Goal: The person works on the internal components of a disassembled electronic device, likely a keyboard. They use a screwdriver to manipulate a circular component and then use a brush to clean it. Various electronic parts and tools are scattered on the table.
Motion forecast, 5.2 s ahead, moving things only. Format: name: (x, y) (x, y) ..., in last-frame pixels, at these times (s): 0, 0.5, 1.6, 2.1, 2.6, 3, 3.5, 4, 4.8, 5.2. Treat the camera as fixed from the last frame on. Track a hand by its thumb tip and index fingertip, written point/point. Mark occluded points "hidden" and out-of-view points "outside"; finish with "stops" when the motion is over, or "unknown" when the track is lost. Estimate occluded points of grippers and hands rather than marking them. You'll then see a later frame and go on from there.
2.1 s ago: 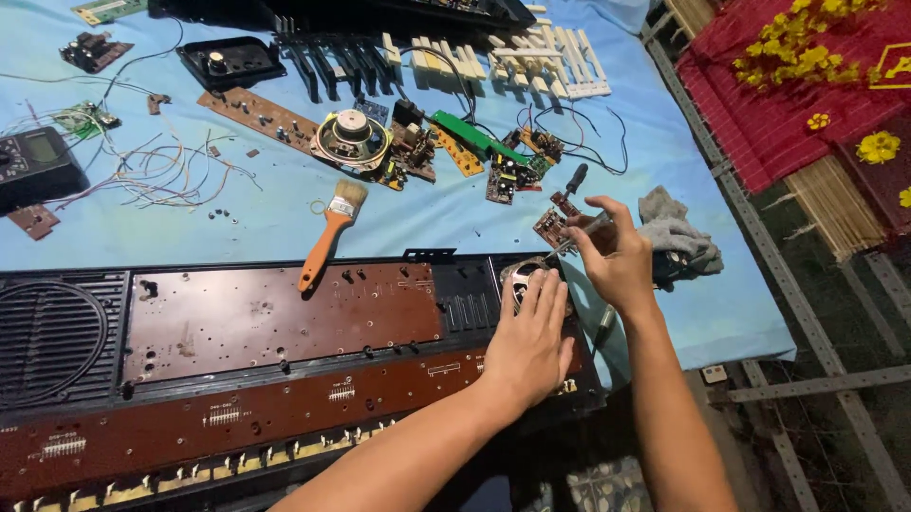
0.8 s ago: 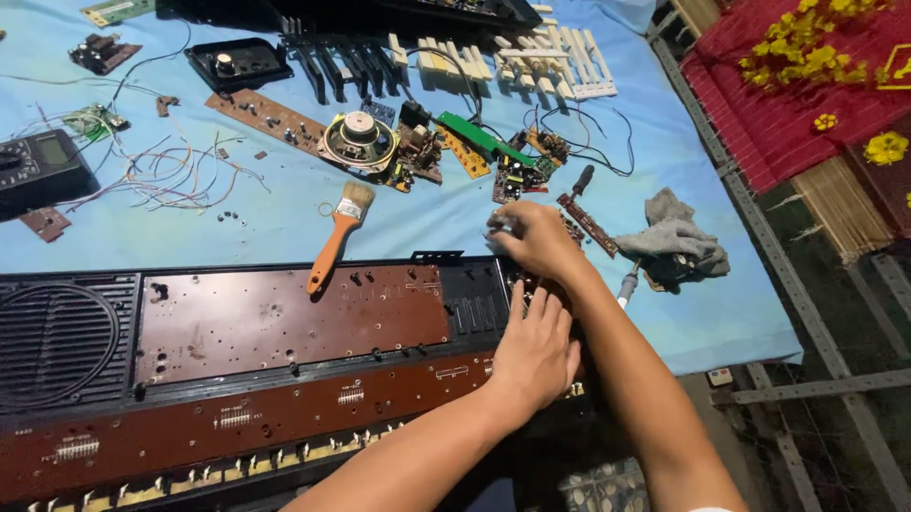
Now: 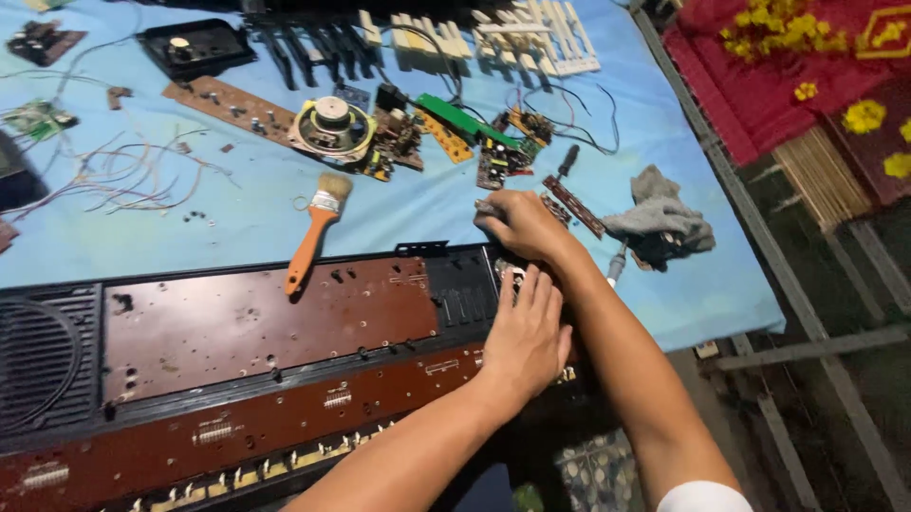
small screwdriver: (490, 209) (587, 271) (581, 288) (578, 294) (580, 292) (583, 296) stops
left hand: (569, 331)/(550, 290) (569, 332)/(556, 271) stops
right hand: (486, 228)/(483, 218) (581, 283)/(579, 273) (578, 296)/(575, 289) (575, 300)/(576, 293) (570, 297)/(574, 294) (572, 295)/(574, 294) (578, 305)/(574, 298) stops

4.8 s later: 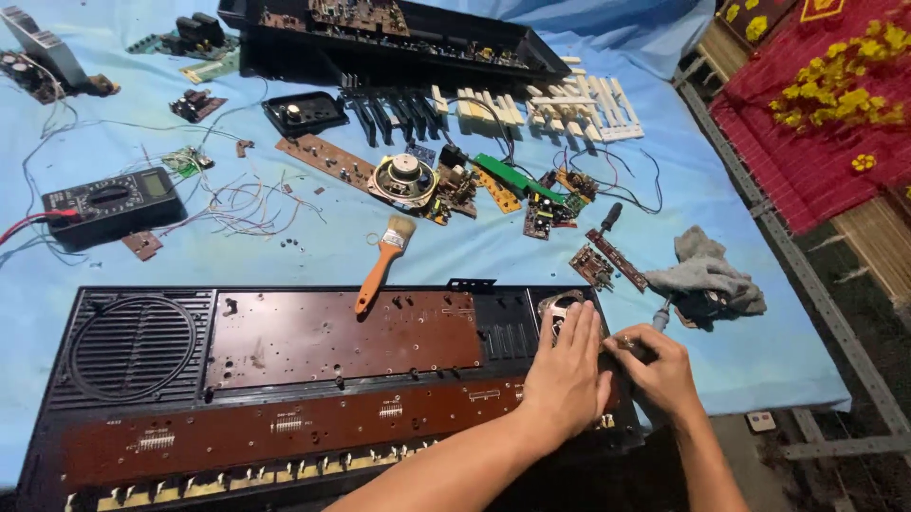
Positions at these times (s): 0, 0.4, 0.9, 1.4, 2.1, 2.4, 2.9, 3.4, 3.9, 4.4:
small screwdriver: (623, 344) (621, 344) (629, 334) (662, 323) (654, 326) (656, 326) (653, 324) stops
right hand: (613, 349)/(616, 344) (611, 350)/(611, 346) (616, 339)/(620, 333) (660, 316)/(660, 307) (656, 318)/(657, 307) (659, 318)/(660, 307) (657, 318)/(659, 306) (654, 317)/(659, 309) (643, 312)/(660, 292) (639, 315)/(650, 284)

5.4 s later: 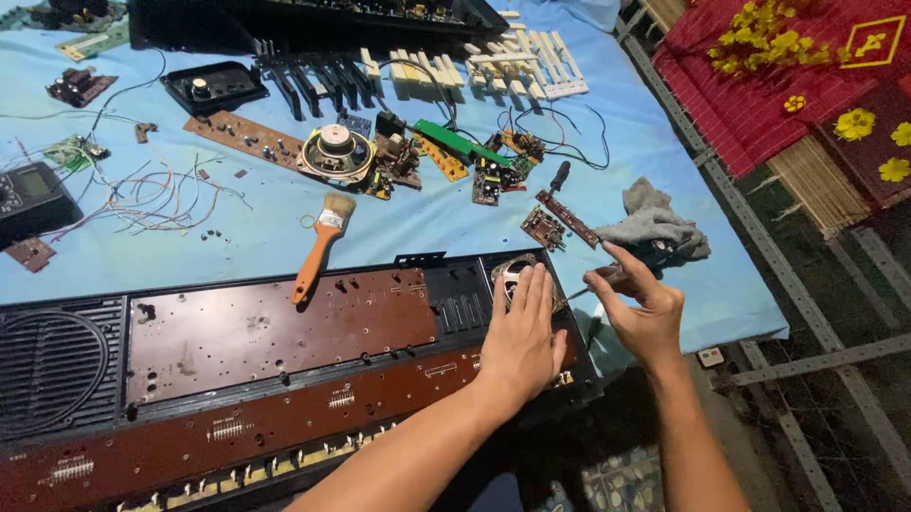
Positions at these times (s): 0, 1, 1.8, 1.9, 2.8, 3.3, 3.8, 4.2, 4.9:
left hand: (563, 333)/(547, 276) (563, 332)/(543, 276) (564, 334)/(543, 276) (562, 334)/(542, 279) (564, 333)/(544, 275) (564, 336)/(545, 280) (560, 338)/(542, 282) (536, 211)/(514, 139) (434, 104)/(430, 86)

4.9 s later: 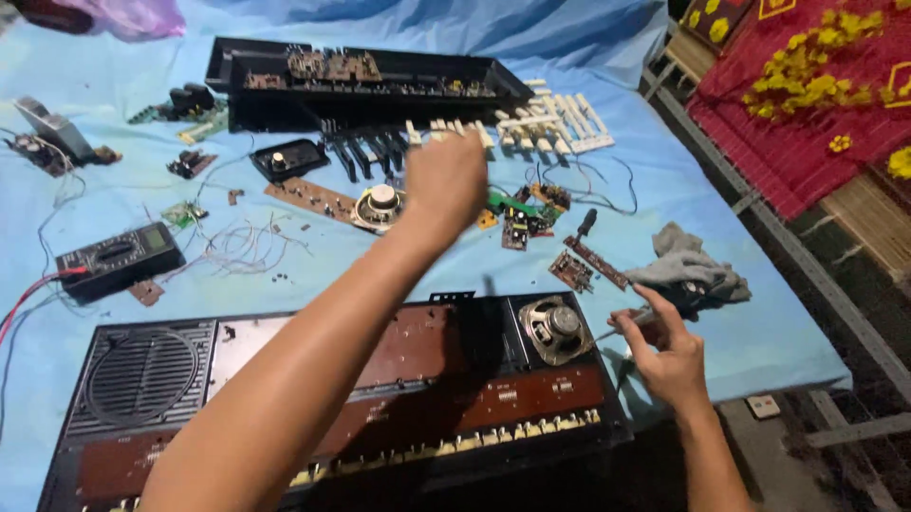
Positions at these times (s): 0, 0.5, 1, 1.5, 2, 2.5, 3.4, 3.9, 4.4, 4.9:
left hand: (468, 159)/(465, 145) (598, 368)/(588, 314) (605, 405)/(576, 334) (604, 405)/(575, 340) (608, 414)/(582, 346) stops
right hand: (623, 321)/(637, 287) (631, 317)/(644, 283) (621, 323)/(638, 286) (623, 323)/(635, 283) (619, 311)/(624, 280) (625, 314)/(630, 285) (639, 328)/(642, 315) (634, 328)/(641, 319) (635, 329)/(637, 323) (630, 322)/(622, 311)

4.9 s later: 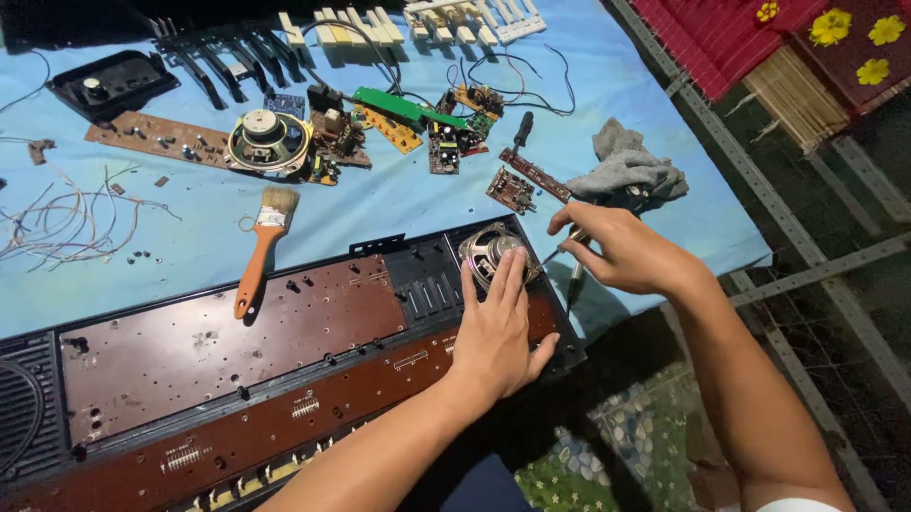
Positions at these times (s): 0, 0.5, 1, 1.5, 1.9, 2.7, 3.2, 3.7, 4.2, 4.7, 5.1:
small screwdriver: (568, 242) (570, 240) (560, 249) (555, 259) (547, 263) (549, 258) (542, 262) hidden hidden hidden (538, 265)
right hand: (566, 244)/(558, 232) (560, 243)/(558, 229) (571, 249)/(577, 244) (568, 253)/(571, 253) (553, 265)/(568, 256) (562, 253)/(571, 246) (559, 250)/(566, 248) (554, 262)/(565, 246) (560, 252)/(574, 248) (567, 254)/(574, 262) (551, 252)/(571, 256)

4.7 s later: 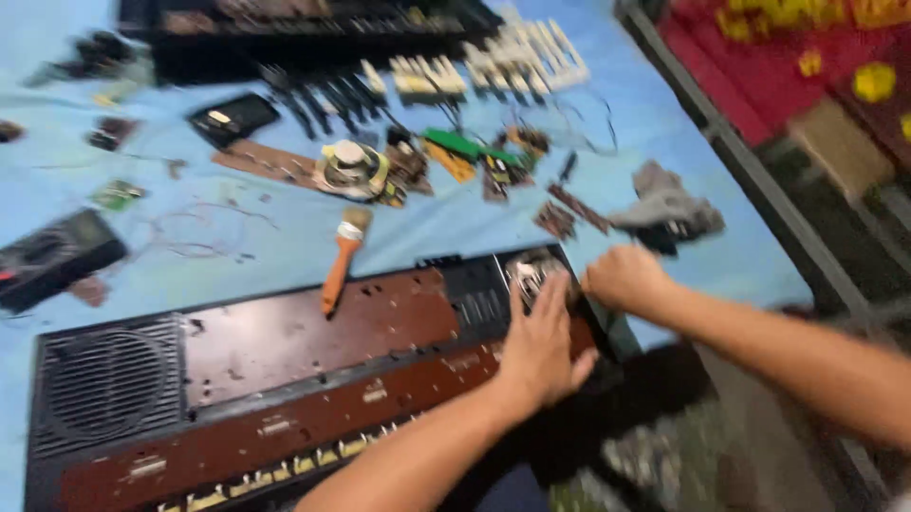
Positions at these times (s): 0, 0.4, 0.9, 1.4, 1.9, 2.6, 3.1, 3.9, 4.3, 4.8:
small screwdriver: hidden (574, 286) (576, 286) hidden hidden (588, 283) (607, 284) (591, 282) (646, 296) (625, 297)
left hand: (593, 357)/(561, 298) (585, 356)/(553, 295) (586, 357)/(554, 295) (589, 352)/(557, 293) (589, 351)/(556, 294) (589, 353)/(556, 296) (588, 353)/(556, 298) (395, 432)/(352, 359) (390, 435)/(344, 363) (383, 436)/(339, 365)
right hand: (601, 278)/(608, 286) (587, 275)/(606, 280) (594, 274)/(610, 280) (600, 273)/(605, 280) (599, 276)/(604, 290) (604, 279)/(618, 279) (602, 298)/(598, 282) (577, 289)/(581, 275) (627, 299)/(629, 293) (606, 306)/(607, 287)

